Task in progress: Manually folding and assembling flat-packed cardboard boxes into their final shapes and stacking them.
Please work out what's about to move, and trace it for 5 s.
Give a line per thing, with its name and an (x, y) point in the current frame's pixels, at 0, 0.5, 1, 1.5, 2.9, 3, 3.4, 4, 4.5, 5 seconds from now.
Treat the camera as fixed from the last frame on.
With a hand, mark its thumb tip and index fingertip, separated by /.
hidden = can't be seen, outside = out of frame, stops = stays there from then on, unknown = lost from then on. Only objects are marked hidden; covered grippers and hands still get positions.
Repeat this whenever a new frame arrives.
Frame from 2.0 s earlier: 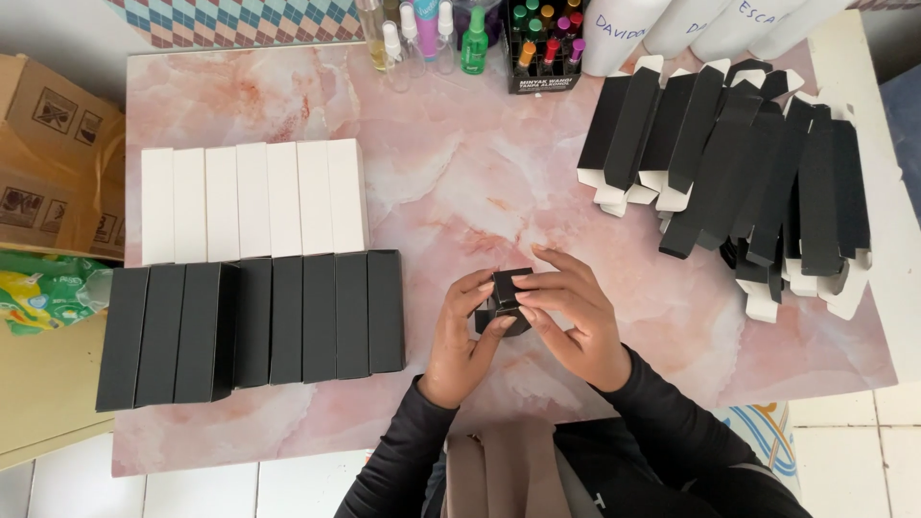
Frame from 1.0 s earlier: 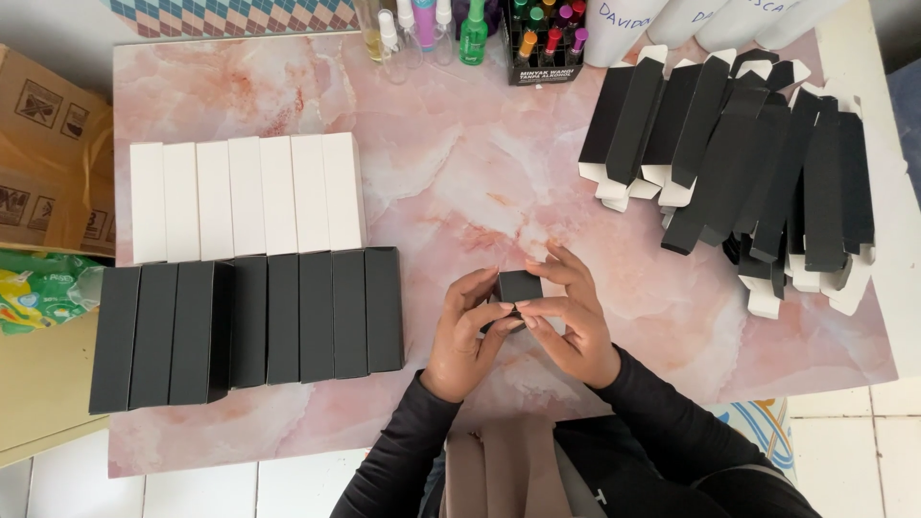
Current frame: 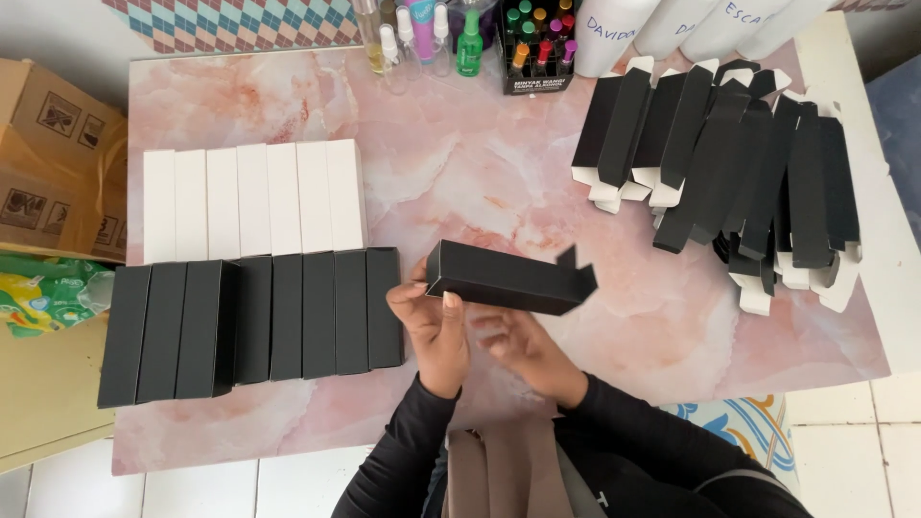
black cardboard box: (507, 278) (525, 282) (521, 290) (520, 291) (517, 289) (518, 291) (517, 286) stops
left hand: (448, 295)/(424, 296) (507, 336)/(515, 333) (515, 310)/(500, 270) (518, 314)/(518, 285) (510, 290)/(509, 290) (506, 290)/(508, 287) (512, 290)/(508, 283) (497, 287)/(504, 279) (499, 295)/(503, 290) (517, 291)/(512, 296)
right hand: (489, 343)/(481, 317) (507, 310)/(515, 271) (509, 320)/(518, 269) (535, 314)/(528, 288) (531, 310)/(541, 283) (531, 309)/(541, 285) (526, 312)/(538, 284) stops

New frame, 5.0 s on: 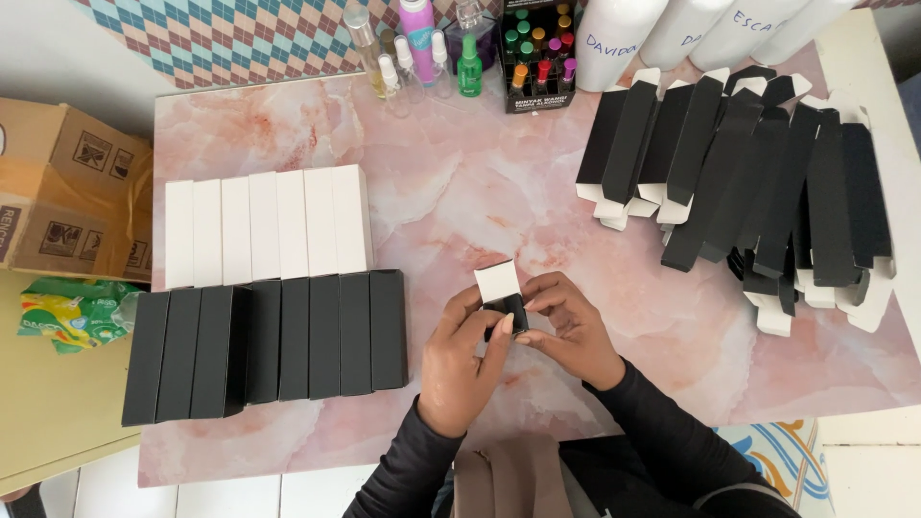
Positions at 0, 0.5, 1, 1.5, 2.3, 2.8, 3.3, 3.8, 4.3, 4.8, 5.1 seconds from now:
black cardboard box: (505, 311) (504, 309) (505, 302) (505, 300) (504, 310) (506, 310) (505, 303) (507, 306) (485, 320) (500, 338) (496, 338)
left hand: (507, 320)/(503, 325) (522, 324)/(508, 320) (509, 326)/(508, 317) (510, 323)/(511, 311) (526, 331)/(485, 323) (526, 332)/(507, 328) (507, 329)/(503, 316) (523, 427)/(504, 321) (484, 346)/(451, 320) (512, 339)/(505, 319) (513, 360)/(509, 330)
right hand: (518, 332)/(528, 306) (519, 331)/(526, 305) (540, 312)/(522, 310) (521, 306)/(523, 312) (526, 327)/(517, 313) (531, 328)/(519, 320) (527, 322)/(515, 313) (504, 249)/(507, 243) (517, 288)/(519, 270) (514, 357)/(504, 308) (514, 354)/(504, 309)

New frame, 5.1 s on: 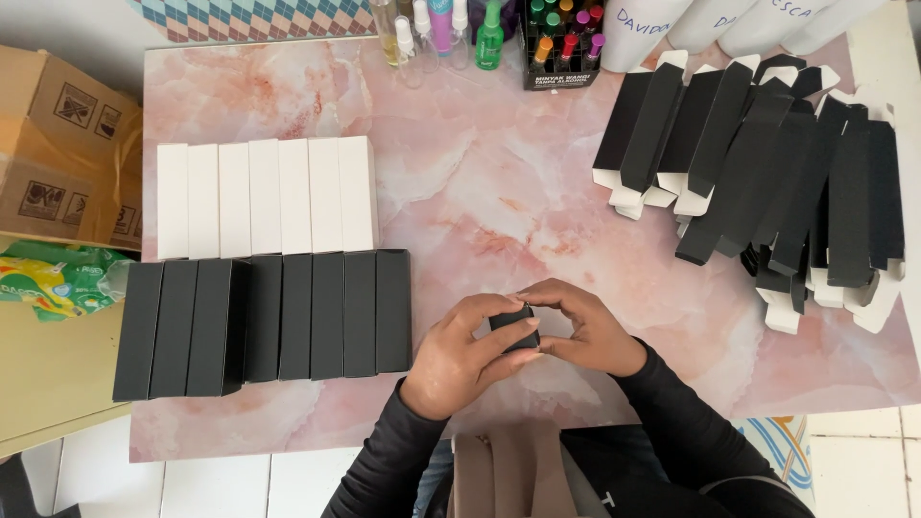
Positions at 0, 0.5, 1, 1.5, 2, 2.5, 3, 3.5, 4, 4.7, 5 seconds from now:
black cardboard box: (514, 328) (512, 327) (520, 330) (519, 317) (522, 325) (518, 323) (512, 317) (511, 312) stops
left hand: (534, 352)/(532, 321) (534, 350)/(535, 322) (537, 345)/(536, 320) (549, 370)/(525, 298) (522, 312)/(499, 258) (530, 387)/(523, 316) (527, 381)/(505, 311) (513, 373)/(502, 312) (518, 370)/(517, 338) (517, 369)/(498, 308) (510, 368)/(519, 316)
right hand: (529, 344)/(522, 297) (530, 343)/(523, 299) (527, 344)/(517, 298) (522, 336)/(527, 283) (513, 259)/(523, 262) (506, 285)/(521, 262) (521, 249)/(519, 253) (485, 318)/(496, 248) (507, 237)/(521, 242) (487, 293)/(495, 240) (505, 245)/(523, 233)

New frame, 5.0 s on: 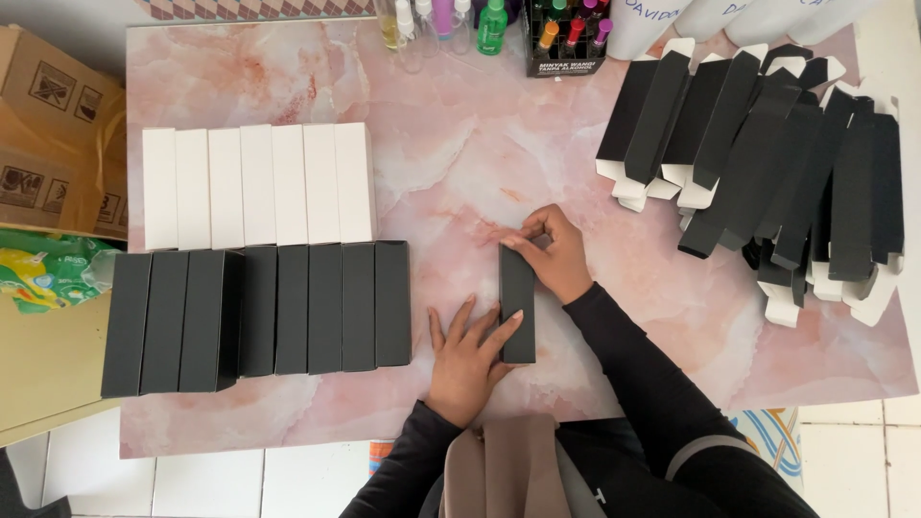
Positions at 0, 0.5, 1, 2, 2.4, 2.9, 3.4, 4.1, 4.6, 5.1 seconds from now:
black cardboard box: (517, 302) (520, 301) (519, 301) (525, 303) (526, 301) (527, 303) (532, 306) (324, 310) (274, 309) (261, 313)
left hand: (511, 362)/(522, 310) (519, 365)/(504, 303) (520, 364)/(520, 306) (519, 366)/(525, 308) (523, 363)/(509, 303) (512, 364)/(511, 305) (503, 367)/(516, 360) (283, 409)/(288, 416) (225, 393)/(229, 397) (220, 404)/(219, 398)
right hand: (507, 237)/(526, 226) (518, 335)/(507, 233) (506, 248)/(520, 220) (521, 249)/(526, 225) (536, 264)/(541, 216) (530, 240)/(527, 231) (537, 264)/(540, 253) (287, 273)/(286, 257) (232, 271)/(230, 260) (225, 278)/(222, 264)

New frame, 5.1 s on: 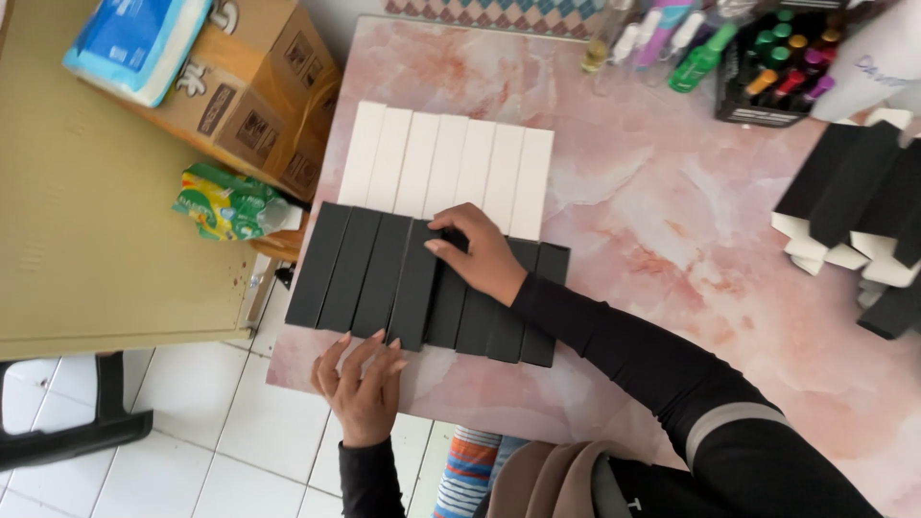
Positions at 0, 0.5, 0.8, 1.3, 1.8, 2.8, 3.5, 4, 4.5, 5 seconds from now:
flat black cardboard carton: (899, 299) (899, 299) (899, 299) (899, 299) outside (664, 324) (660, 325) stops
left hand: (403, 356)/(398, 350) (653, 394)/(662, 381) (766, 428)/(789, 394) (862, 409)/(876, 374) outside (696, 329)/(671, 271) (683, 356)/(654, 285) (684, 359)/(651, 283) (691, 357)/(680, 298) (689, 357)/(690, 303)
right hand: (431, 243)/(428, 230) (575, 356)/(581, 362) (721, 388)/(722, 394) (804, 377)/(817, 397) outside (696, 330)/(698, 306) (677, 293)/(655, 277) (670, 283)/(656, 270) (690, 345)/(693, 335) (704, 274)/(722, 287)

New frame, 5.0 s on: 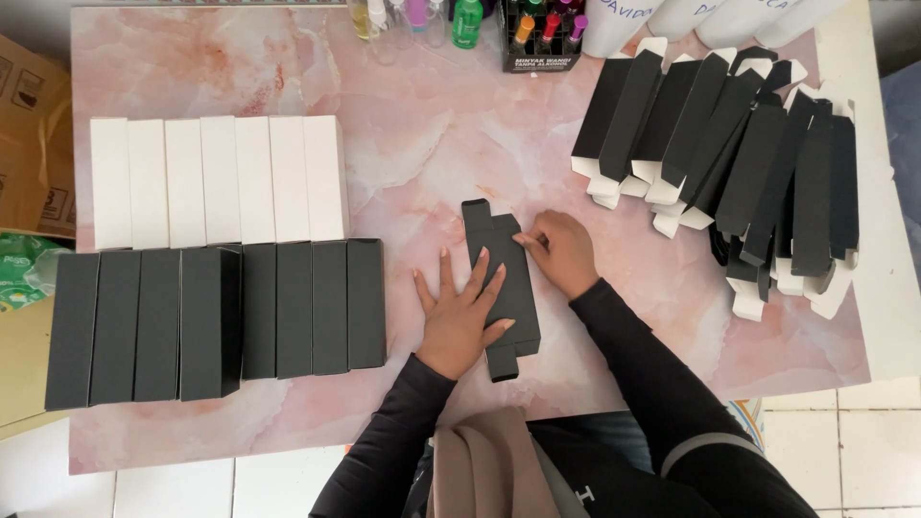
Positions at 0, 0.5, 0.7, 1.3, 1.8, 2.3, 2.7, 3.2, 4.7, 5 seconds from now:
left hand: (511, 322)/(502, 269) (517, 323)/(503, 267) (516, 323)/(496, 261) (516, 325)/(488, 259) (521, 332)/(501, 264) (520, 334)/(502, 268) (521, 331)/(503, 266) (523, 336)/(492, 260) (517, 315)/(500, 265) (518, 313)/(500, 265)
right hand: (517, 235)/(535, 244) (536, 338)/(557, 346) (522, 305)/(544, 310) (498, 261)/(516, 269) (523, 314)/(545, 317) (524, 228)/(539, 238) (534, 301)/(550, 307) (541, 338)/(553, 335) (523, 247)/(536, 250) (530, 323)/(545, 326)

